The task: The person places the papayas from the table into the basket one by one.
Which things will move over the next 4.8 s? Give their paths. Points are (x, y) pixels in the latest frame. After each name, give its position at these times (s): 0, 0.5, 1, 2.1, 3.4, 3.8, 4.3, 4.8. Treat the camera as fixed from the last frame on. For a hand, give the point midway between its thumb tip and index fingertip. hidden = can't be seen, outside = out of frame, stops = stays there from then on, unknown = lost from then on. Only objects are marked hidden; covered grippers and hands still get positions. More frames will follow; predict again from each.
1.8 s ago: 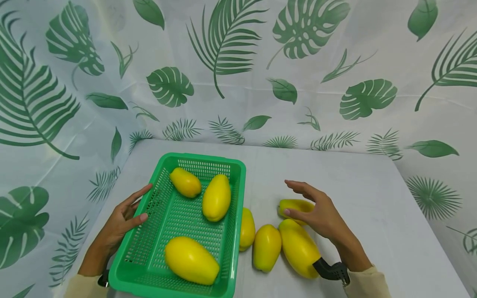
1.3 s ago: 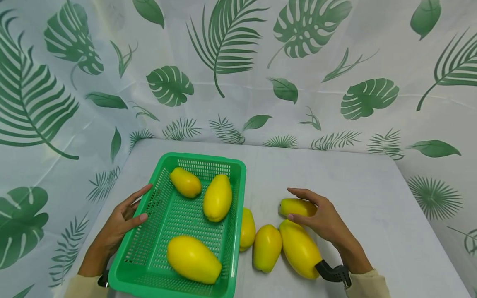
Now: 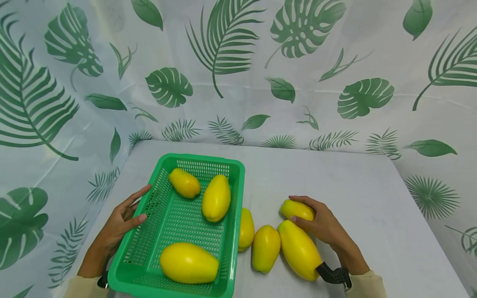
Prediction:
small yellow papaya: (298, 211) (299, 206) (296, 202) (287, 197) (269, 200) (264, 200) stops
right hand: (298, 206) (298, 201) (296, 197) (285, 193) (267, 197) (262, 196) stops

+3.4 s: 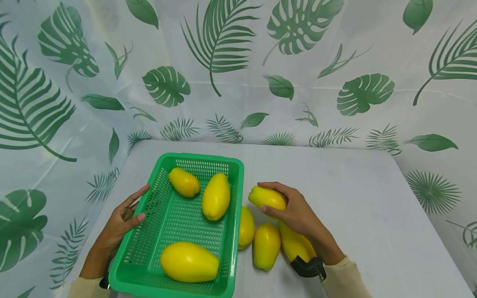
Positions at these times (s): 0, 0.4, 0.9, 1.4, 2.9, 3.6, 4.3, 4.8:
small yellow papaya: (268, 199) (263, 199) (261, 199) (261, 199) (260, 201) (257, 204) (255, 196) (238, 196)
right hand: (266, 195) (261, 195) (261, 195) (261, 195) (260, 196) (257, 199) (255, 191) (239, 192)

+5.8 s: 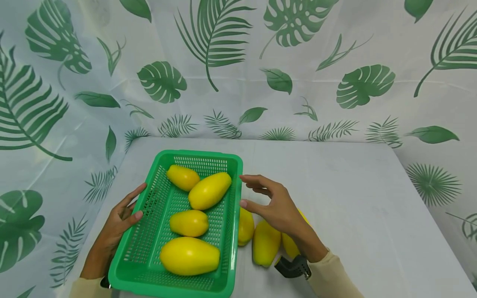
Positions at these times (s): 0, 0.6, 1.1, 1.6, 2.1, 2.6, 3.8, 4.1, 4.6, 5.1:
large yellow papaya: (295, 238) (295, 238) (295, 238) (295, 238) (296, 240) (297, 238) (252, 201) (233, 204) (211, 212) (204, 228)
right hand: (249, 189) (267, 197) (281, 207) (287, 216) (289, 220) (291, 219) (246, 195) (224, 197) (203, 202) (232, 189)

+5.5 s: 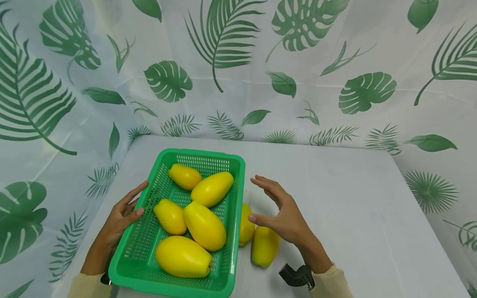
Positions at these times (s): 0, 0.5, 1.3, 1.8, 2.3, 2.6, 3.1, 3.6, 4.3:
yellow papaya with greenish tip: (265, 244) (265, 244) (266, 245) (270, 242) (275, 237) (275, 233) (272, 225) (256, 216) (235, 216)
right hand: (259, 197) (264, 215) (262, 226) (267, 224) (271, 218) (271, 214) (267, 206) (250, 197) (226, 200)

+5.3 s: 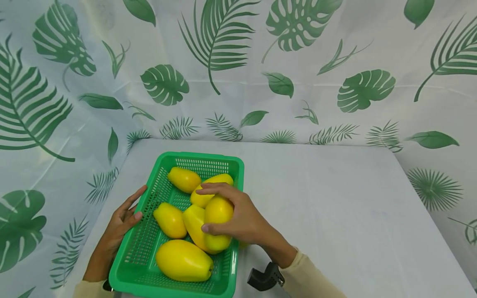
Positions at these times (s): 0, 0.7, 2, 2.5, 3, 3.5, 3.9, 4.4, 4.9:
yellow papaya with greenish tip: (218, 223) (217, 244) stops
right hand: (208, 208) (221, 200) (249, 199) (248, 206) (251, 208) (250, 212) (247, 218) (245, 224) (244, 229)

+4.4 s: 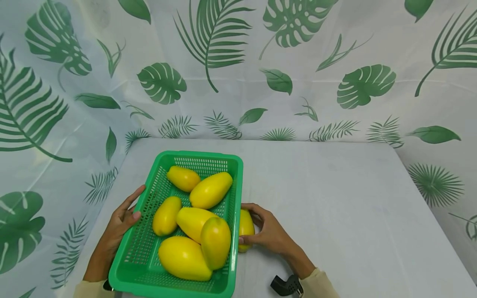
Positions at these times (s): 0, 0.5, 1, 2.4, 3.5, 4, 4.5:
medium yellow papaya: (245, 230) (246, 231) (246, 230) (249, 231) (255, 210) (243, 209) (230, 210)
right hand: (245, 222) (244, 228) (245, 227) (247, 224) (255, 204) (244, 204) (231, 205)

